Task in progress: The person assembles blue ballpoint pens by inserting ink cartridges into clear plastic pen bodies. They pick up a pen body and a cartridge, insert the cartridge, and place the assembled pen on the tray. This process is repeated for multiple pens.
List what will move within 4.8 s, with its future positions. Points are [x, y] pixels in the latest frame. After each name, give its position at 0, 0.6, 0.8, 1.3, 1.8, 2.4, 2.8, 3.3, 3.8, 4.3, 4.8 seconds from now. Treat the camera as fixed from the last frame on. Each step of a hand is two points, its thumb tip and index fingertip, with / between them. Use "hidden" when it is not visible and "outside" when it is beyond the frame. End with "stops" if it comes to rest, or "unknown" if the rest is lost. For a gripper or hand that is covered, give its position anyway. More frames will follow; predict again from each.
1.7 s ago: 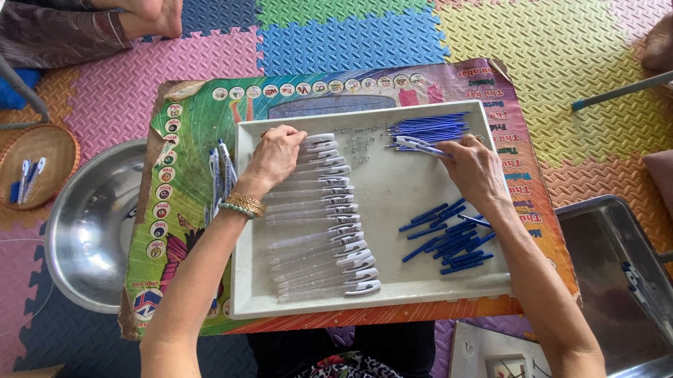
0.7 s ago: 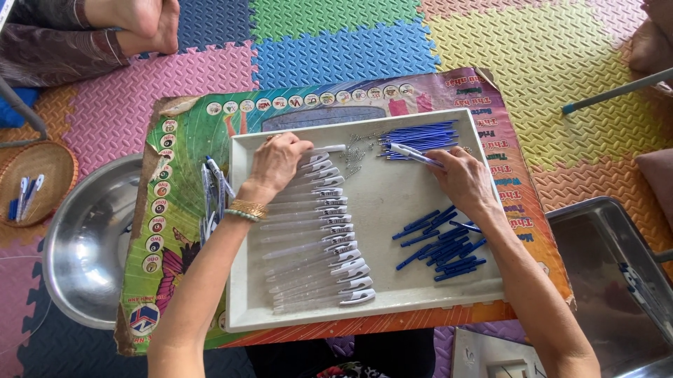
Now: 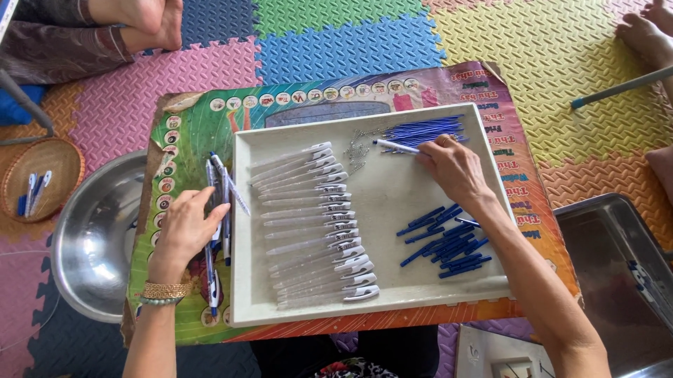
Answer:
white and blue ballpoint pen: [410, 150] [448, 119] [451, 115] [422, 128] [404, 142] [466, 105] [438, 161] [428, 178] [423, 181] [393, 246] [413, 159]
clear pen with white clip: hidden [217, 221] [211, 211] [216, 231] [217, 222] [236, 179] [342, 183] [350, 201] [355, 203] [354, 206] [354, 224]
left hand: [223, 205]/[213, 190] [222, 223]/[214, 209] [203, 224]/[201, 208] [204, 234]/[230, 217] [212, 217]/[218, 223] [234, 201]/[232, 176] [344, 183]/[346, 155] [352, 199]/[364, 175] [355, 204]/[366, 180] [357, 203]/[363, 177] [359, 224]/[373, 203]
right hand: [421, 156]/[420, 151] [441, 133]/[435, 151] [443, 132]/[430, 152] [423, 141]/[419, 137] [408, 145]/[405, 128] [446, 119]/[427, 134] [377, 178]/[384, 169] [370, 185]/[374, 178] [366, 187]/[368, 182] [358, 205]/[357, 207] [379, 177]/[371, 184]

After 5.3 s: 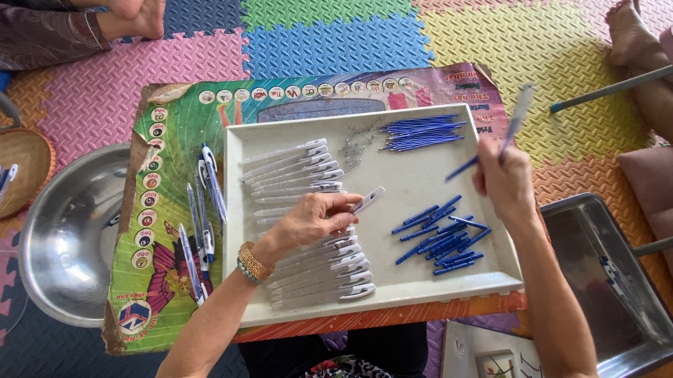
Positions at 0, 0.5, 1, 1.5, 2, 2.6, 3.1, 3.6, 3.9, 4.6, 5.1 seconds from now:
white and blue ballpoint pen: [512, 128] [411, 143] [442, 129] [450, 143] [409, 152] [413, 152] [414, 151] [373, 166] [429, 150] [438, 178] [436, 180]
clear pen with white clip: [345, 217] [350, 160] [315, 128] [290, 144] [286, 138] stops
clear pen with white clip: [214, 184] [214, 184] [214, 184] [214, 184] [210, 185] [204, 187] [203, 182] [204, 135] [316, 157] [360, 191] [364, 194]
thin blue ink cartridge: hidden hidden [393, 151] [414, 159] hidden hidden hidden hidden hidden hidden hidden
left hand: [353, 220]/[366, 198] [368, 170]/[371, 174] [328, 145]/[335, 145] [293, 150]/[301, 141] [246, 156]/[249, 140] [221, 164]/[209, 157] [214, 161]/[213, 157] [204, 127]/[198, 117] [306, 144]/[317, 131] [361, 190]/[368, 168] [369, 196]/[371, 170]
right hand: [479, 144]/[475, 178] [400, 161]/[385, 161] [425, 152]/[421, 150] [451, 151]/[450, 151] [418, 161]/[412, 154] [418, 162]/[413, 155] [416, 164]/[416, 165] [374, 176]/[374, 177] [405, 155]/[389, 173] [377, 182]/[383, 174] [375, 184]/[381, 179]

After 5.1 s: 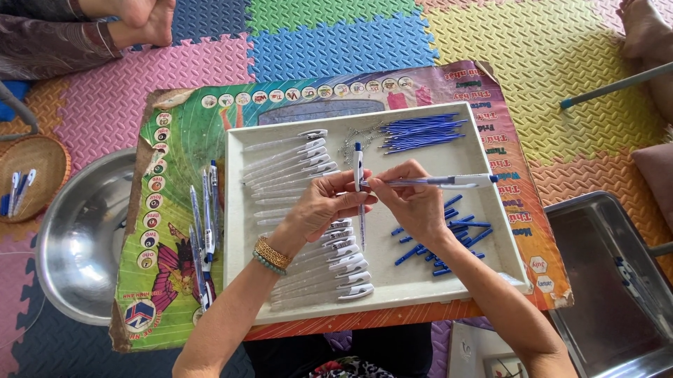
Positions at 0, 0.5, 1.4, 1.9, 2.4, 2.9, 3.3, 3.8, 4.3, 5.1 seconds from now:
white and blue ballpoint pen: [433, 182] [400, 244] [511, 122] [425, 149] [439, 135] [445, 151] [467, 129] [429, 162] [427, 158] [437, 170]
clear pen with white clip: [361, 196] [358, 201] [356, 241] [337, 170] [320, 141] [290, 140] [287, 133] [284, 140] stops
clear pen with white clip: hidden hidden hidden hidden hidden [207, 200] [207, 200] [205, 212] [204, 223] [330, 165]
thin blue ink cartridge: hidden hidden hidden hidden [391, 154] [413, 151] hidden hidden hidden hidden
left hand: [367, 198]/[370, 172] [370, 197]/[373, 179] [367, 241]/[386, 198] [344, 176]/[362, 174] [327, 151]/[340, 153] [288, 142]/[300, 139] [286, 137]/[301, 128] [216, 186]/[206, 164] [213, 218]/[206, 210] [333, 168]/[327, 160]
right hand: [373, 186]/[379, 181] [365, 206]/[366, 209] [475, 128]/[466, 162] [411, 164]/[402, 162] [414, 159]/[408, 156] [454, 150]/[438, 140] [463, 138]/[459, 137] [438, 166]/[429, 156] [426, 160]/[415, 149] [387, 168]/[370, 175]

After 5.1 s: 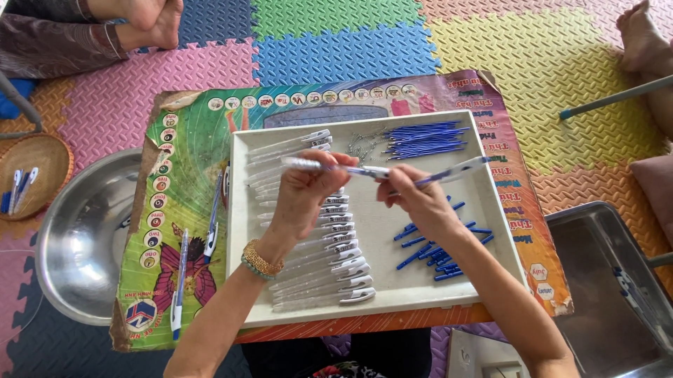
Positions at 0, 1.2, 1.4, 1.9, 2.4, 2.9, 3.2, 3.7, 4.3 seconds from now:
white and blue ballpoint pen: [442, 175] [445, 193] [442, 194] [442, 194] [428, 231] [425, 183] [488, 129] [469, 185] [479, 130]
clear pen with white clip: [336, 168] [364, 200] [365, 202] [363, 208] [360, 210] [358, 227] [355, 237] [343, 222] [318, 169]
thin blue ink cartridge: hidden hidden hidden hidden hidden hidden [398, 192] [406, 178] [428, 144]
left hand: [340, 172]/[334, 163] [372, 205]/[377, 180] [375, 209]/[379, 181] [374, 208]/[378, 185] [372, 208]/[374, 187] [369, 229]/[380, 202] [368, 240]/[383, 199] [347, 222]/[374, 190] [331, 171]/[344, 167]
right hand: [393, 172]/[375, 179] [380, 189]/[385, 182] [379, 191]/[383, 184] [381, 193]/[385, 187] [376, 203]/[375, 206] [391, 182]/[380, 186] [448, 137]/[440, 168] [462, 188]/[473, 205] [451, 130]/[438, 138]

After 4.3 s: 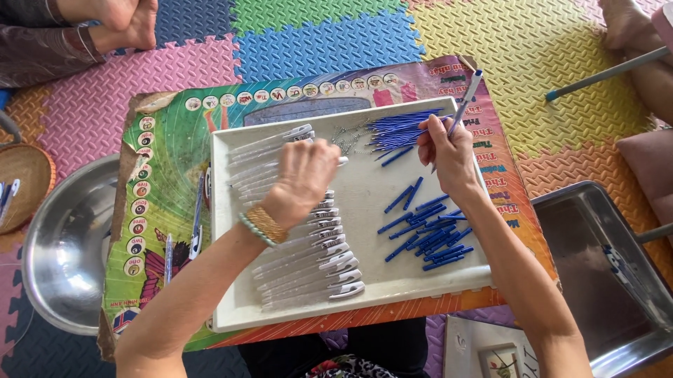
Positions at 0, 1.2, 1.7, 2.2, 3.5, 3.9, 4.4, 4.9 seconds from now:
white and blue ballpoint pen: [459, 116] [476, 118] [477, 124] [390, 162] [323, 121] [322, 116] [327, 176] [321, 174]
clear pen with white clip: [300, 165] [275, 132] [270, 137] stops
clear pen with white clip: [198, 217] [198, 217] [198, 217] [198, 217] [198, 217] [193, 219] [168, 204] [200, 161]
thin blue ink cartridge: [405, 133] [418, 142] [433, 143] stops
left hand: [313, 166]/[327, 162] [300, 139]/[293, 125] [348, 204]/[356, 167] [355, 296]/[375, 269] [200, 224]/[194, 203] [204, 239]/[197, 215] [190, 234]/[181, 197] [228, 176]/[226, 153]
right hand: [431, 117]/[418, 126] [453, 118]/[441, 126] [461, 137]/[456, 159] [370, 180]/[363, 171] [302, 136]/[317, 121] [306, 134]/[313, 122] [342, 178]/[328, 170] [329, 183]/[318, 170]

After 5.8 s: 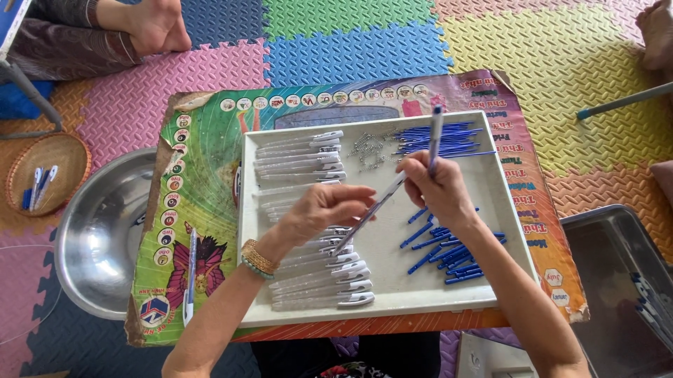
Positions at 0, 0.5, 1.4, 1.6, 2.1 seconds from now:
white and blue ballpoint pen: [434, 142] [420, 165] [457, 194] [457, 195] [454, 207]
left hand: [363, 210]/[373, 194] [382, 225]/[388, 205] [377, 205]/[381, 179] stops
right hand: [407, 162]/[400, 177] [397, 185]/[377, 186] [385, 190]/[391, 184] [388, 191]/[393, 186] [385, 196]/[390, 195]

